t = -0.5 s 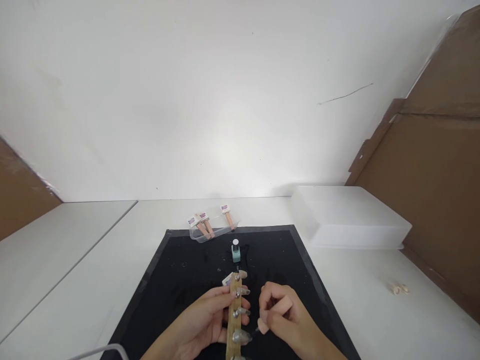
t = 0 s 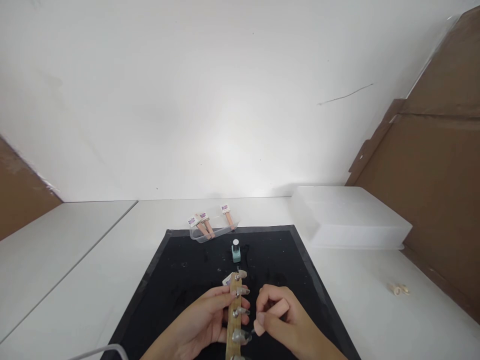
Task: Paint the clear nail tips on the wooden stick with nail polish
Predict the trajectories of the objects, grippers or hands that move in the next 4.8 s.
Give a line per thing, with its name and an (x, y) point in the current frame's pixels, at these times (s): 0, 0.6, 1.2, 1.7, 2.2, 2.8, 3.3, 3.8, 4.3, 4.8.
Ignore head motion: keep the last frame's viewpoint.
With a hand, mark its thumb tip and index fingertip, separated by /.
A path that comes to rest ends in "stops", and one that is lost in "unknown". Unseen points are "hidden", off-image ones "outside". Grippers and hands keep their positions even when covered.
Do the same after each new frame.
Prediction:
right hand: (256, 318)/(262, 324) (256, 317)/(260, 323) (253, 318)/(259, 324) (257, 313)/(261, 322) (259, 318)/(260, 326) (267, 320)/(267, 326) (252, 318)/(255, 323) (263, 317)/(265, 323) (259, 314)/(265, 324) (253, 328)/(254, 330)

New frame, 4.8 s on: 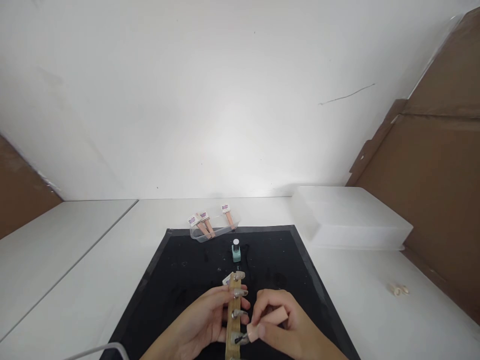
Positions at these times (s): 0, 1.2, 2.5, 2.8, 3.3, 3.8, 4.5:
right hand: (253, 328)/(253, 330) (262, 331)/(260, 334) (253, 320)/(256, 328) (253, 318)/(257, 328) (256, 319)/(257, 330) (255, 326)/(253, 330) (260, 332)/(263, 338)

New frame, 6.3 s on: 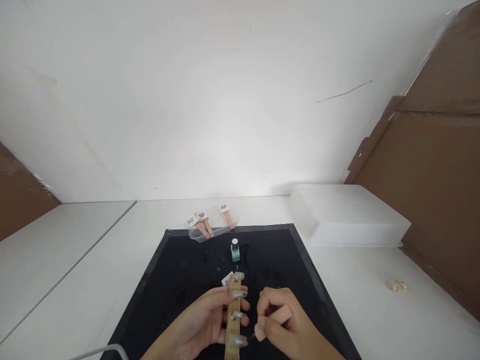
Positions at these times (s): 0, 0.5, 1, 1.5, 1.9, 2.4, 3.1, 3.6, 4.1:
pink nail polish brush cap: (272, 322) (271, 324) (270, 321) (265, 326) (263, 327) (263, 329) (264, 326) (262, 326) (270, 321)
right hand: (261, 320)/(266, 333) (262, 328)/(264, 335) (257, 321)/(262, 335) (251, 329)/(255, 342) (252, 331)/(251, 338) (253, 334)/(248, 339) (252, 328)/(251, 339) (254, 330)/(251, 337) (266, 326)/(267, 331)

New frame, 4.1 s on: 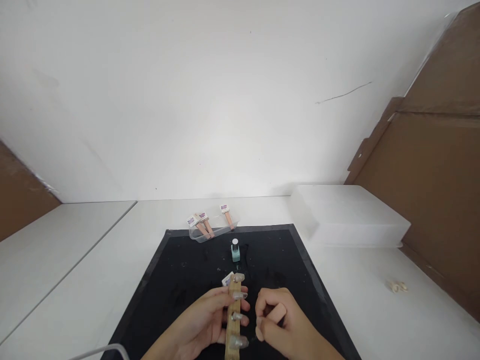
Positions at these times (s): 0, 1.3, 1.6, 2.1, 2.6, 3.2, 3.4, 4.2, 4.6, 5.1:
pink nail polish brush cap: (270, 321) (269, 321) (263, 320) (263, 321) (268, 320) (269, 311) (266, 309) (269, 310) (266, 310) (264, 318)
right hand: (266, 326)/(266, 331) (264, 327)/(265, 331) (252, 319)/(257, 325) (254, 324)/(258, 326) (262, 324)/(262, 327) (258, 310)/(262, 317) (252, 305)/(257, 314) (262, 312)/(263, 316) (251, 305)/(256, 315) (251, 321)/(255, 324)

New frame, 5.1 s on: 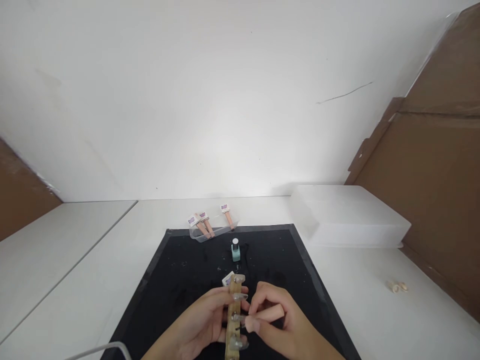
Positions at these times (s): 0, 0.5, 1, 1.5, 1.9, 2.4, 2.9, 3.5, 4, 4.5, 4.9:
right hand: (251, 320)/(255, 323) (255, 329)/(251, 329) (253, 324)/(250, 329) (254, 320)/(251, 325) (254, 316)/(252, 320) (254, 315)/(251, 320) (260, 315)/(256, 318) (250, 314)/(252, 321) (252, 316)/(253, 320) (249, 313)/(250, 321) (256, 316)/(255, 318)

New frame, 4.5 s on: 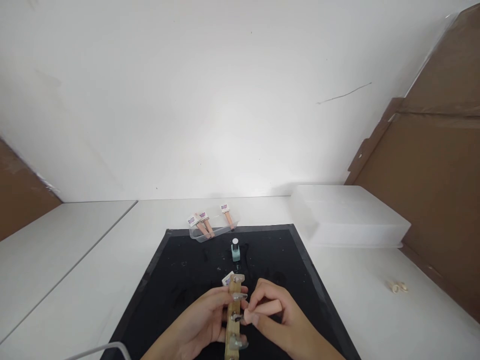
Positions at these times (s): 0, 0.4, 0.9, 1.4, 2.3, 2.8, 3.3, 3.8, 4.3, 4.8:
right hand: (249, 313)/(250, 321) (255, 315)/(254, 318) (250, 313)/(253, 319) (254, 314)/(257, 319) (260, 315)/(258, 319) (250, 312)/(252, 319) (257, 318)/(260, 325) (251, 317)/(254, 323) (253, 314)/(257, 321) (254, 313)/(257, 318)

